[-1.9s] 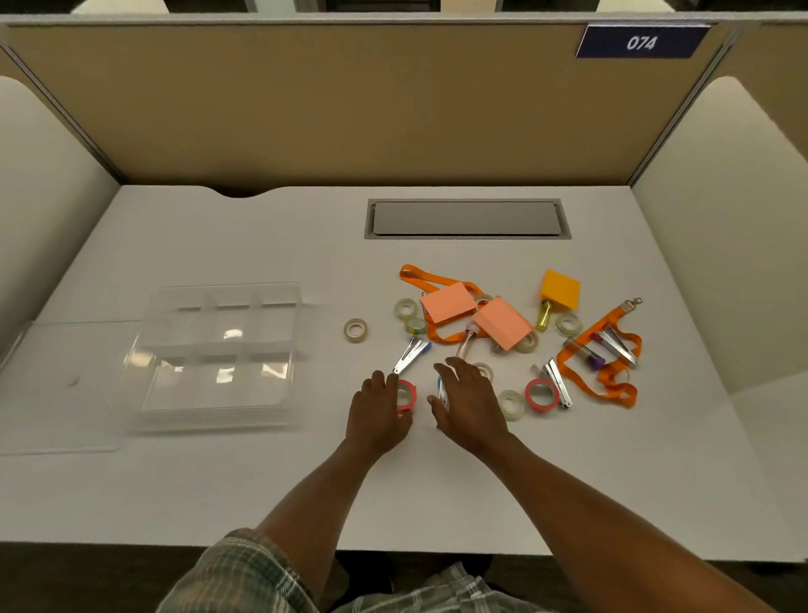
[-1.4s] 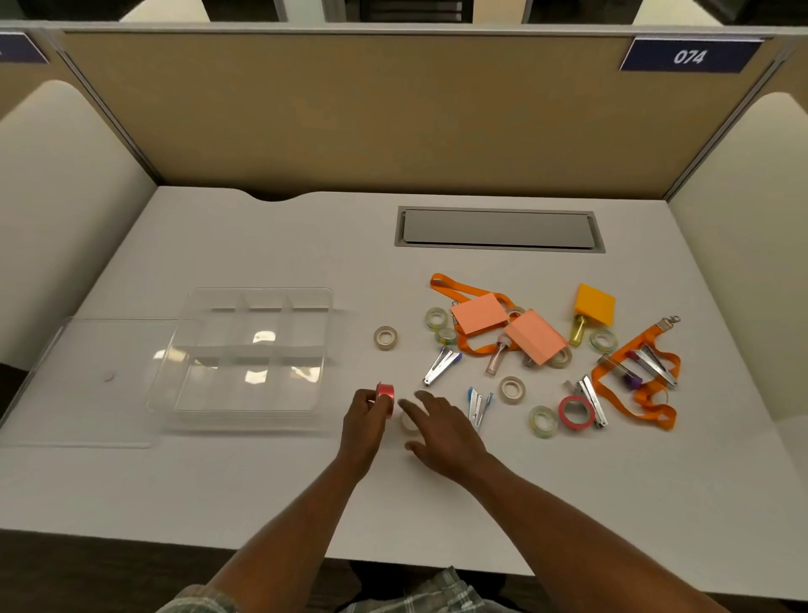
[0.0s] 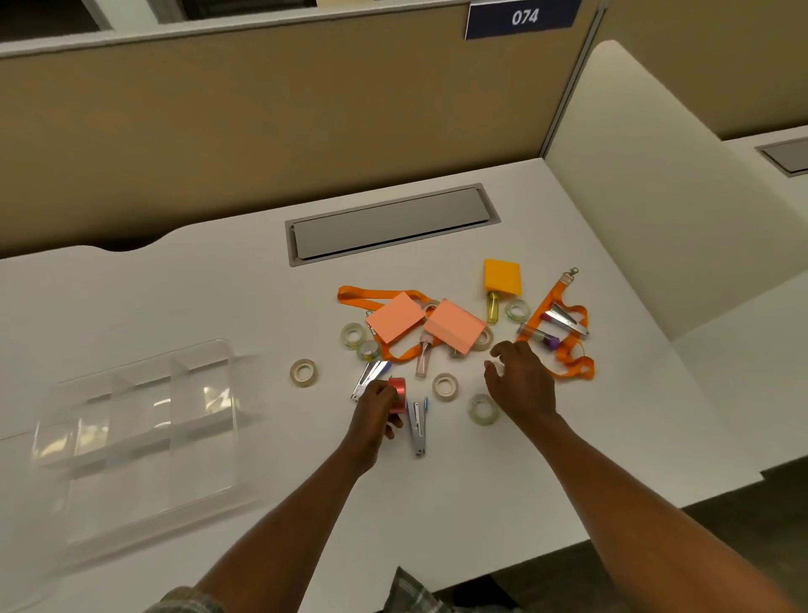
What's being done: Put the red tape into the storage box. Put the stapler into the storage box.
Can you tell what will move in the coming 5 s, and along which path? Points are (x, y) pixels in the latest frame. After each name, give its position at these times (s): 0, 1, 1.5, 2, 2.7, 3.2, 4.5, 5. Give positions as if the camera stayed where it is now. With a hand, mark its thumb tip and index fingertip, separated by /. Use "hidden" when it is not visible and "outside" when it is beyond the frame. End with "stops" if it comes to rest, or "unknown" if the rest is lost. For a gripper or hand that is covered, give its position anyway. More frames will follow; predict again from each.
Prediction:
red tape roll: (396, 394) (398, 381) (261, 421) (205, 467) (209, 472) stops
red tape roll: hidden (448, 360) (292, 392) (206, 443) (213, 440) stops
light blue stapler: (418, 426) (418, 426) (418, 426) (418, 426) (418, 426) (418, 426) (407, 421) (345, 427)
left hand: (390, 390)/(397, 392) (395, 375)/(401, 383) (243, 420)/(266, 423) (216, 477)/(194, 461) (243, 437)/(234, 418) (378, 407)/(369, 391) (407, 418)/(407, 422) (339, 421)/(357, 423)
right hand: (488, 367)/(496, 356) (450, 344)/(449, 354) (291, 379)/(276, 392) (204, 454)/(204, 449) (269, 436)/(265, 412) (412, 392)/(413, 377) (435, 386)/(439, 375) (367, 394)/(362, 365)

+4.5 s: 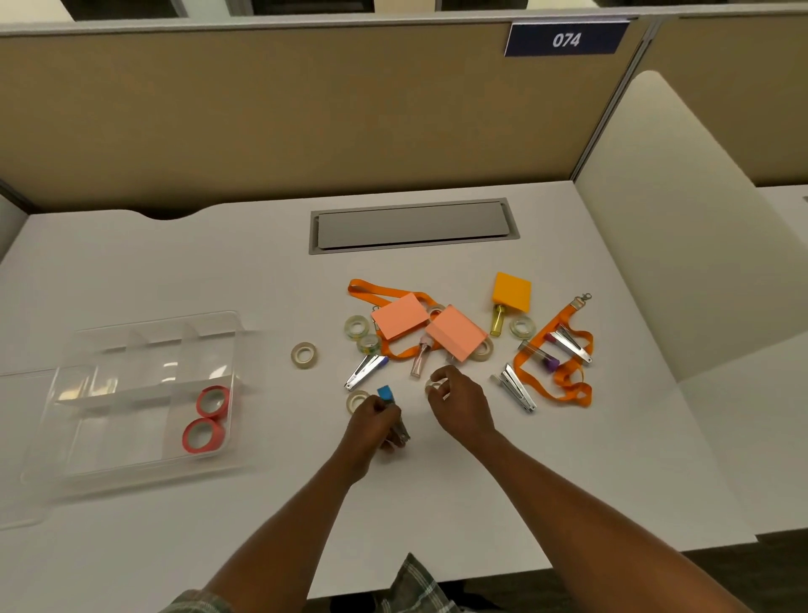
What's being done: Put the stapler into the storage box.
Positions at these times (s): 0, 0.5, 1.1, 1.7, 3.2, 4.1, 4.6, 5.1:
light blue stapler: (393, 416) (331, 411) (270, 419) (208, 413) (141, 429) stops
dark blue stapler: (367, 369) (361, 376) (359, 360) (246, 381) hidden (165, 422) stops
left hand: (393, 413)/(392, 417) (326, 404)/(342, 408) (266, 403)/(281, 413) (200, 398)/(216, 407) (187, 397)/(180, 385) (456, 388)/(449, 378) (493, 397)/(481, 388) (507, 385)/(491, 381)
right hand: (425, 386)/(431, 377) (359, 384)/(359, 357) (365, 378)/(363, 365) (240, 384)/(235, 385) (185, 395)/(178, 396) (496, 401)/(501, 388) (525, 410)/(512, 394) (519, 411)/(525, 389)

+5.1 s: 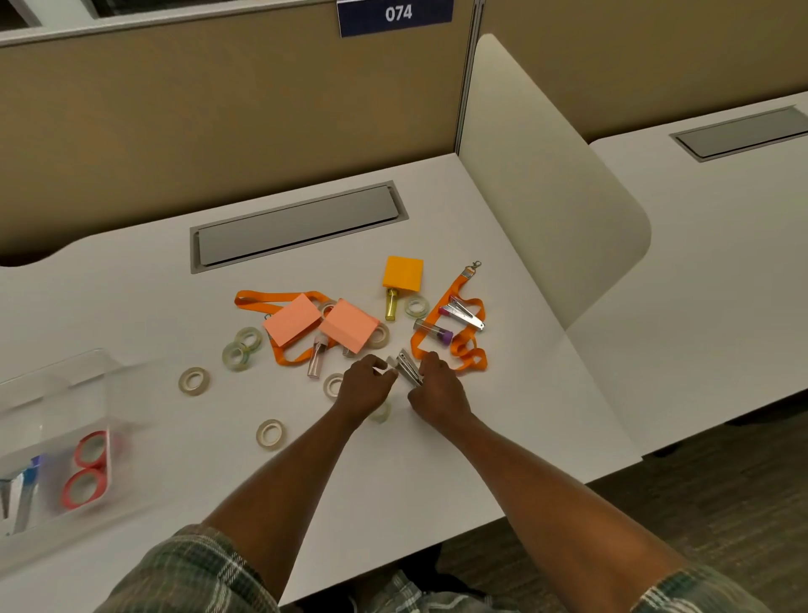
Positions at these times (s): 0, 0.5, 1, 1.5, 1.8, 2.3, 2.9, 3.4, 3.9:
grey and silver stapler: (407, 369) (393, 339) (392, 338) (390, 341) (383, 344) (354, 337) (230, 384) (63, 460) outside
pink stapler: (462, 315) (462, 315) (458, 311) (456, 316) (451, 313) (395, 318) (275, 365) (111, 445) (17, 481)
left hand: (397, 367)/(385, 367) (406, 339)/(388, 329) (405, 339)/(390, 327) (403, 342)/(387, 330) (395, 344)/(382, 332) (357, 325)/(362, 327) (211, 365)/(228, 367) (42, 439)/(67, 439) outside
right hand: (417, 390)/(420, 367) (405, 361)/(410, 353) (474, 325)/(473, 312) (458, 330)/(474, 313) (461, 321)/(468, 317) (396, 322)/(388, 330) (251, 358)/(240, 370) (71, 432)/(63, 440) outside

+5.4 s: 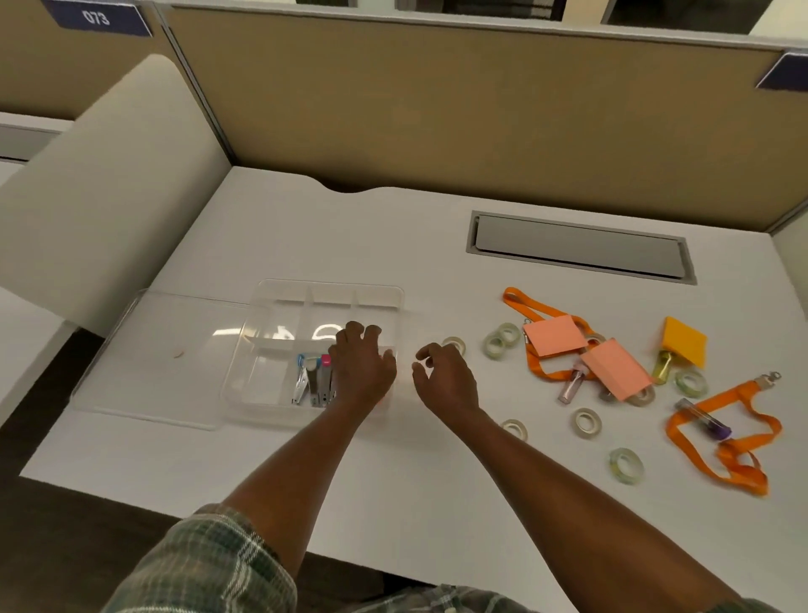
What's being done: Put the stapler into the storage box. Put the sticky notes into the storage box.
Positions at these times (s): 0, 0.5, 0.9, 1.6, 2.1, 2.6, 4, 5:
pink sticky note pad: (555, 335) (555, 335) (555, 335) (563, 331) (591, 314) (597, 311) (607, 328) (614, 336)
pink sticky note pad: (616, 368) (616, 368) (616, 368) (622, 356) (661, 349) (650, 326) (607, 333) (614, 341)
orange sticky note pad: (683, 341) (683, 341) (683, 341) (683, 341) (683, 341) (683, 341) (681, 338) (645, 337)
left hand: (387, 358)/(376, 339) (509, 386)/(503, 367) (577, 396)/(569, 368) (584, 375)/(560, 346) (589, 331)/(595, 326) (598, 321)/(592, 301) (610, 322)/(604, 320) (629, 334)/(629, 330)
right hand: (416, 364)/(419, 357) (542, 390)/(546, 386) (612, 414)/(619, 402) (627, 410)/(633, 379) (698, 362)/(693, 361) (695, 355)/(695, 347) (653, 375)/(648, 350) (693, 333)/(696, 327)

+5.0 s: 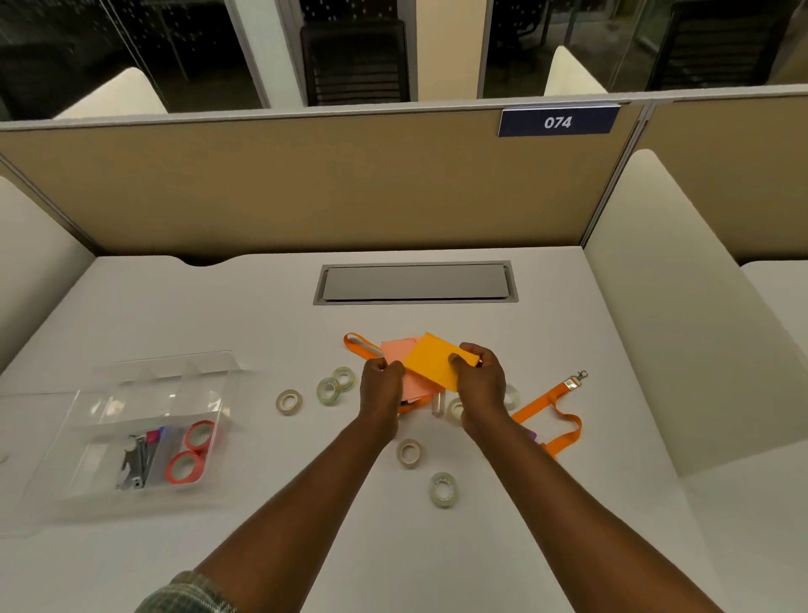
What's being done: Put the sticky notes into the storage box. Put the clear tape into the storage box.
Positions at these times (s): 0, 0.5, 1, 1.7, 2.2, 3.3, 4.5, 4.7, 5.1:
pink sticky note pad: (404, 367) (362, 388) (282, 418) (266, 433) (259, 410) hidden hidden hidden hidden
pink sticky note pad: (408, 370) (366, 389) (283, 418) (266, 432) (259, 409) hidden hidden hidden hidden
orange sticky note pad: (439, 361) (366, 400) (282, 427) (270, 439) (264, 416) (212, 390) (230, 403) stops
clear tape roll: (341, 480) (341, 480) (341, 480) (341, 480) (341, 480) (341, 480) (334, 483) (333, 483) (338, 460)
left hand: (398, 364)/(399, 360) (347, 391)/(352, 386) (259, 434)/(268, 417) (245, 438)/(251, 429) (236, 416)/(241, 417) (184, 389)/(192, 380) (292, 419)/(292, 401) (295, 434)/(293, 421) (295, 436)/(298, 436)
right hand: (457, 353)/(463, 346) (385, 389)/(394, 392) (305, 425)/(301, 421) (285, 438)/(278, 432) (280, 407)/(281, 404) (207, 443)/(221, 426) (308, 490)/(323, 451) (325, 495)/(329, 467) (338, 454)/(336, 449)

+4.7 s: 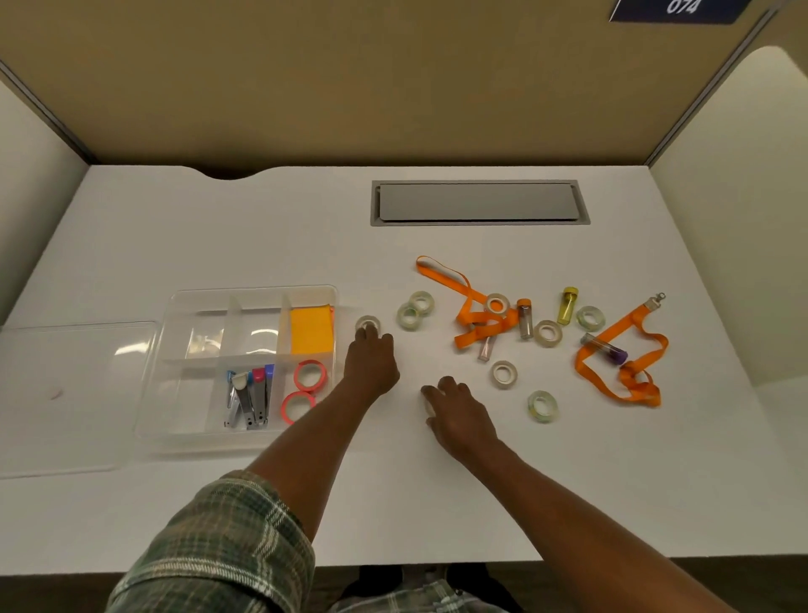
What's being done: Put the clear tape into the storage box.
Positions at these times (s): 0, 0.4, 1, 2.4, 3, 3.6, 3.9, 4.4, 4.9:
clear tape roll: (367, 327) (362, 333) (353, 344) (261, 329) (261, 329) (261, 329) (261, 329) (261, 329) hidden
clear tape roll: (433, 404) (443, 382) (390, 343) hidden (277, 318) (277, 318) (277, 318) (277, 318) hidden
greenish clear tape roll: (409, 316) (409, 316) (409, 316) (409, 316) (411, 323) (412, 329) (402, 331) (350, 331) (240, 328)
clear tape roll: (504, 374) (504, 374) (504, 374) (504, 374) (504, 374) (504, 371) (493, 348) (388, 329) (269, 321)
left hand: (388, 359)/(382, 346) (388, 361)/(388, 360) (337, 339)/(345, 328) (299, 296)/(303, 297) (435, 344)/(422, 323) (437, 353)/(427, 343) (418, 325)/(416, 325) (338, 333)/(339, 317) (232, 337)/(233, 317)
right hand: (433, 415)/(430, 389) (449, 376)/(442, 372) (386, 325)/(374, 337) (330, 299)/(322, 319) (493, 370)/(498, 348) (498, 380)/(502, 350) (503, 337)/(487, 342) (386, 314)/(373, 322) (270, 315)/(265, 309)

